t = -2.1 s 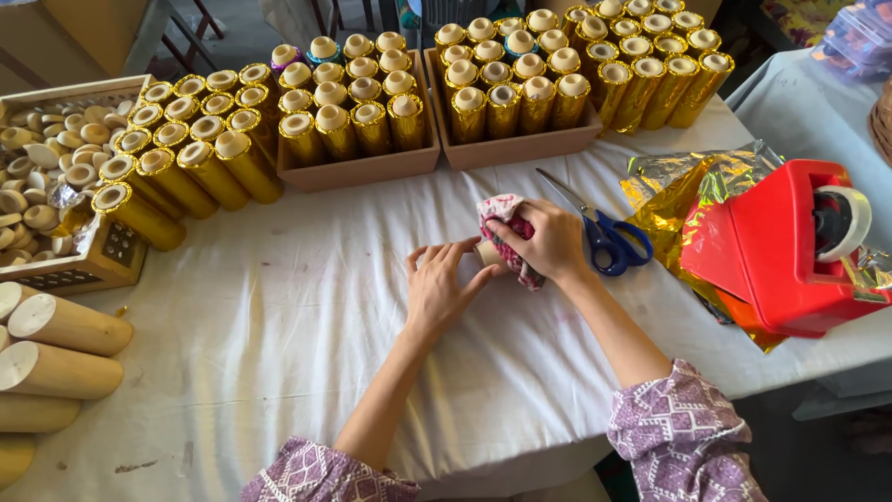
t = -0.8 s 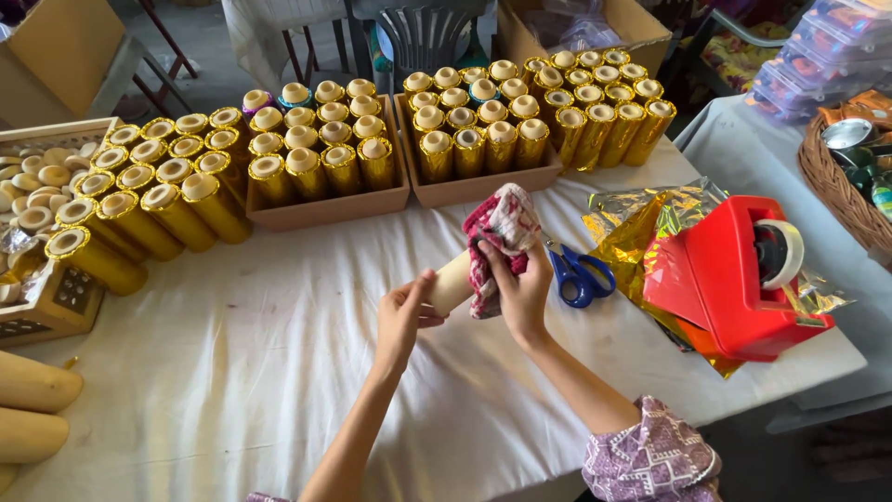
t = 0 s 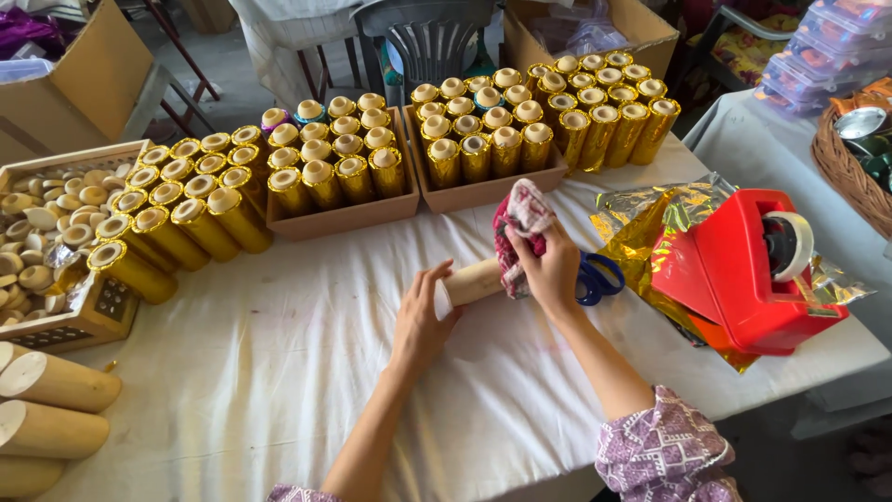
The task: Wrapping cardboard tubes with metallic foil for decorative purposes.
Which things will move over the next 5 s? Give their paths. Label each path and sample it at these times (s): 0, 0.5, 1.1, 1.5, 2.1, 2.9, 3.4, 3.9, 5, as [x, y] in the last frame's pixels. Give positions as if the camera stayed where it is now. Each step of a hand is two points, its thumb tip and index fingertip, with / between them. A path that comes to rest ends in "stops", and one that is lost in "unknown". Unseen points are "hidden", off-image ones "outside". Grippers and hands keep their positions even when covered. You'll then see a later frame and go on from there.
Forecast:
plain cardboard tube: [475, 282] [472, 289] [473, 289] [469, 291] [476, 289] [475, 297] [464, 298] stops
red and white patterned cloth: [521, 233] [496, 258] [498, 246] [487, 268] [491, 250] [486, 270] [466, 272] [479, 272] [467, 275]
left hand: [464, 307]/[447, 261] [469, 308]/[452, 267] [471, 310]/[440, 259] [467, 317]/[446, 265] [474, 313]/[454, 278] [475, 317]/[455, 281] [466, 316]/[447, 280] [462, 316]/[453, 276] [466, 311]/[429, 271]
right hand: [506, 231]/[517, 222] [481, 250]/[501, 256] [481, 253]/[501, 242] [469, 260]/[491, 260] [482, 249]/[498, 251] [472, 251]/[492, 258] [455, 281]/[477, 265] [464, 265]/[489, 262] [460, 268]/[485, 262]

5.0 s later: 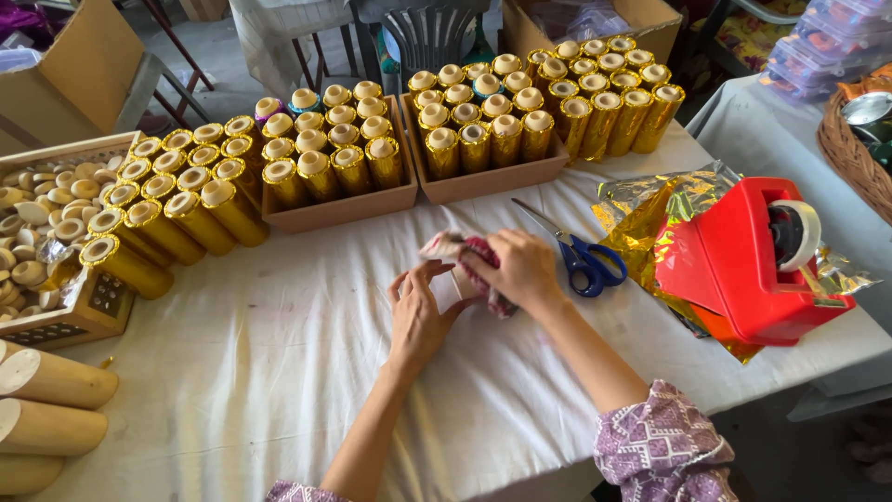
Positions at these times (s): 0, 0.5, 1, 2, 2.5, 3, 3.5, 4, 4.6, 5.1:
red and white patterned cloth: [471, 265] [498, 249] [452, 270] [474, 259] [467, 269] [478, 268] [489, 244] [462, 264] [478, 261] [479, 263]
left hand: [470, 301]/[433, 261] [471, 298]/[453, 273] [465, 302]/[439, 275] [474, 304]/[454, 272] [477, 305]/[445, 276] [472, 300]/[456, 280] [476, 311]/[457, 279] [468, 301]/[448, 271] [471, 311]/[459, 275] [474, 305]/[450, 286]
right hand: [464, 258]/[489, 251] [488, 228]/[505, 239] [444, 280]/[467, 247] [462, 249]/[496, 254] [459, 290]/[487, 258] [465, 268]/[491, 259] [482, 233]/[508, 245] [454, 276]/[492, 263] [471, 243]/[492, 249] [465, 268]/[497, 255]

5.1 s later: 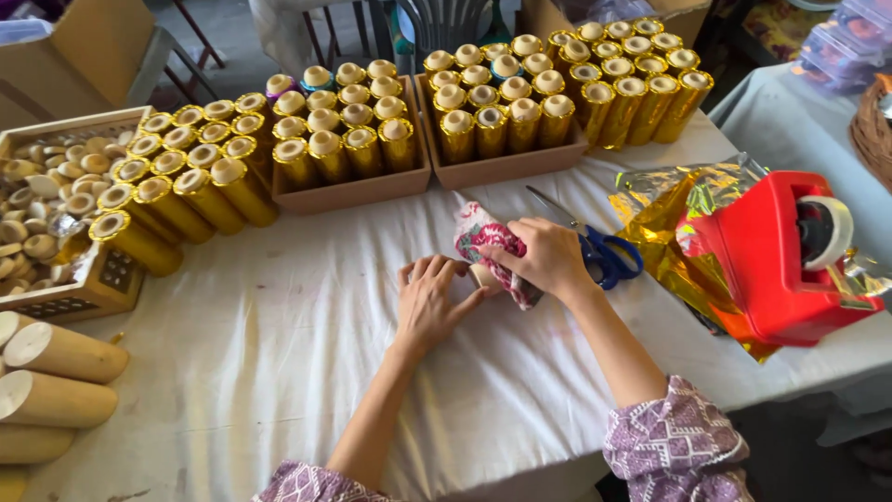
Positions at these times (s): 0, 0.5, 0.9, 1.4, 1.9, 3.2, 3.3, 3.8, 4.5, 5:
plain cardboard tube: [489, 276] [492, 281] [483, 284] [486, 280] [528, 264] [511, 265] [512, 269] [522, 269] [515, 271] [531, 280]
red and white patterned cloth: [495, 250] [506, 242] [477, 261] [489, 256] [469, 271] [184, 289] stops
red tape dispenser: [780, 259] [780, 259] [780, 259] [780, 259] [780, 259] [780, 259] [780, 259] [780, 259] [780, 259] [766, 247]
left hand: [486, 292]/[462, 272] [485, 305]/[475, 266] [485, 294]/[453, 250] [490, 298]/[455, 255] [480, 288]/[461, 251] [485, 298]/[474, 253] [483, 299]/[474, 255] [485, 292]/[473, 255] [476, 295]/[466, 254] [468, 281]/[462, 259]
right hand: [479, 254]/[512, 241] [498, 217]/[514, 219] [468, 273]/[495, 241] [474, 251]/[502, 249] [476, 264]/[490, 227] [518, 296]/[504, 250] [517, 299]/[503, 253] [627, 183]/[663, 165] [673, 212]/[697, 189] [781, 290]/outside

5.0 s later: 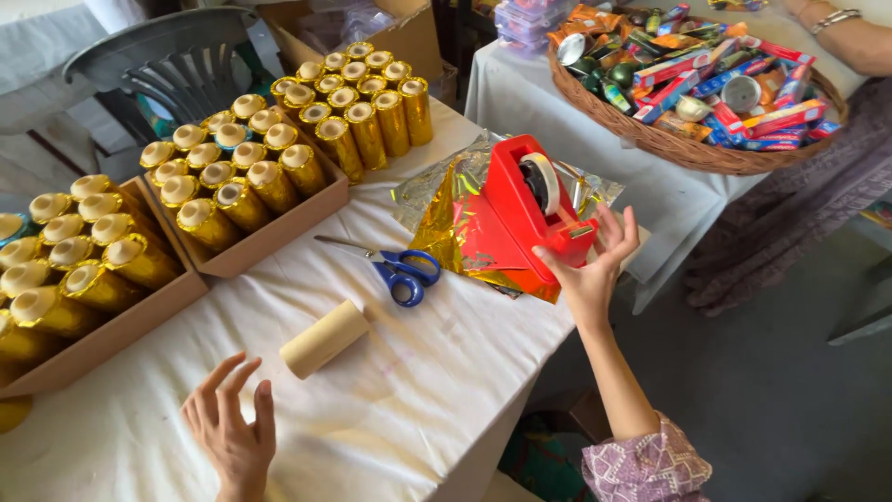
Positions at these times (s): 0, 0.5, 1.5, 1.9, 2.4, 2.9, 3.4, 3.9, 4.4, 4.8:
red tape dispenser: [524, 212] [530, 213] [527, 235] [534, 220] [534, 220] [534, 220] [534, 220] [534, 220] [534, 220] [575, 207]
gold and silver foil sheet: [443, 223] [447, 214] [335, 328] [288, 356] [267, 340] [132, 334] outside [260, 210] [434, 193] [421, 208]
gold and silver foil sheet: hidden hidden [389, 312] [338, 329] [369, 244] [443, 181] [457, 199] [464, 193] [477, 190] [493, 187]
left hand: [271, 374]/[254, 356] [468, 245]/[447, 227] [269, 313]/[216, 284] [259, 351]/[224, 328] [169, 382]/[179, 370] [136, 388]/[133, 396] [44, 442]/outside [353, 291]/[351, 273] [483, 270]/[468, 259] [516, 285]/[491, 247]
right hand: [541, 247]/[629, 209] [535, 237]/[590, 200] [534, 261]/[565, 242] [270, 379]/[248, 331] [382, 199]/[382, 177] [469, 236]/[458, 224] [481, 241]/[483, 222] [481, 258]/[488, 231] [549, 274]/[612, 222] [587, 244]/[611, 215]

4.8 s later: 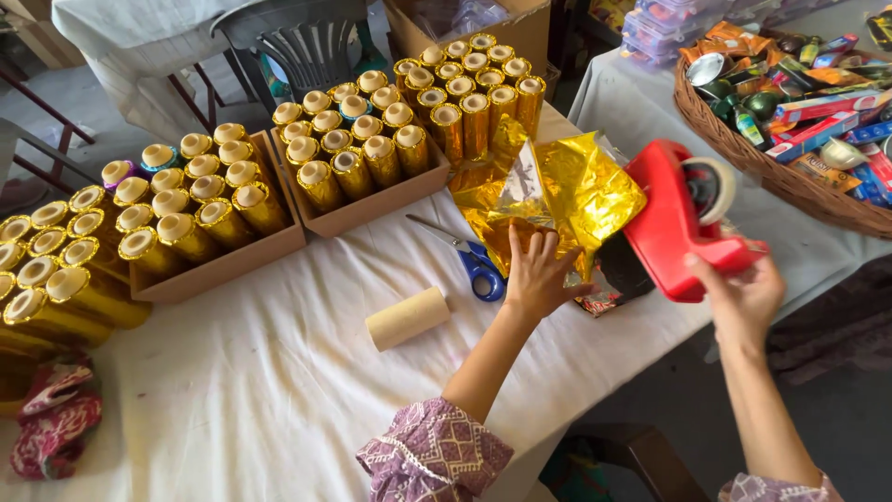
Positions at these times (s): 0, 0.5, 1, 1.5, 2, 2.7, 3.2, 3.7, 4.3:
plain cardboard tube: [407, 319] [407, 319] [407, 319] [407, 319] [407, 319] [407, 319] [367, 316] [395, 271] [413, 242]
red tape dispenser: [686, 220] [626, 204] [659, 221] [641, 235] [624, 226] [439, 311] stops
gold and silver foil sheet: [516, 195] [528, 220] [521, 208] [505, 215] [512, 228] [165, 304] [191, 317] [315, 312] [338, 253]
gold and silver foil sheet: [585, 188] [548, 199] [537, 208] stops
left hand: [597, 289]/[577, 247] [621, 318]/[587, 271] [566, 247]/[567, 235] [588, 249]/[595, 216] [556, 272]/[579, 234] [257, 295]/[194, 275] [270, 303]/[181, 297] [261, 335]/[289, 271] [278, 310]/[286, 272]
right hand: [687, 262]/[720, 237] [637, 254]/[675, 212] [673, 263]/[714, 235] [681, 297]/[722, 243] [643, 260]/[680, 223] [525, 259]/[552, 236] [367, 341]/[359, 296] [401, 260]/[378, 256] [429, 229]/[396, 217]

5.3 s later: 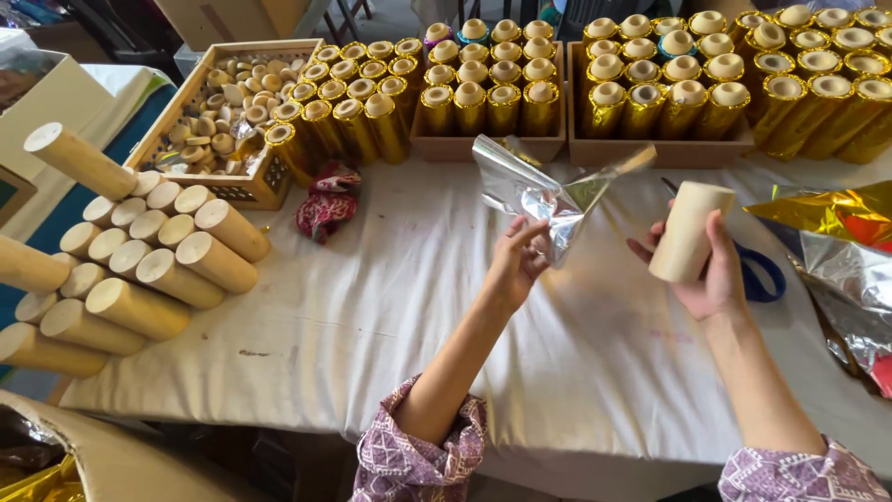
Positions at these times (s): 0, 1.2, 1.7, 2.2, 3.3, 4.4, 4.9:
plain cardboard tube: [690, 233] [666, 250] [706, 236] [665, 244] [684, 244] [640, 250] [637, 250]
gold and silver foil sheet: [551, 192] [533, 197] [556, 176] [576, 170] [553, 203] [566, 225] [561, 244]
left hand: [540, 223]/[525, 212] [579, 250]/[577, 238] [539, 228]/[536, 225] [522, 223]/[497, 207] [601, 303]/[591, 266] [630, 336]/[615, 294] [595, 277]/[585, 276]
right hand: [715, 219]/[672, 205] [703, 223]/[640, 229] [746, 218]/[691, 216] [636, 252]/[680, 230] [656, 235]/[681, 225] [608, 266]/[645, 229] [615, 270]/[642, 232]

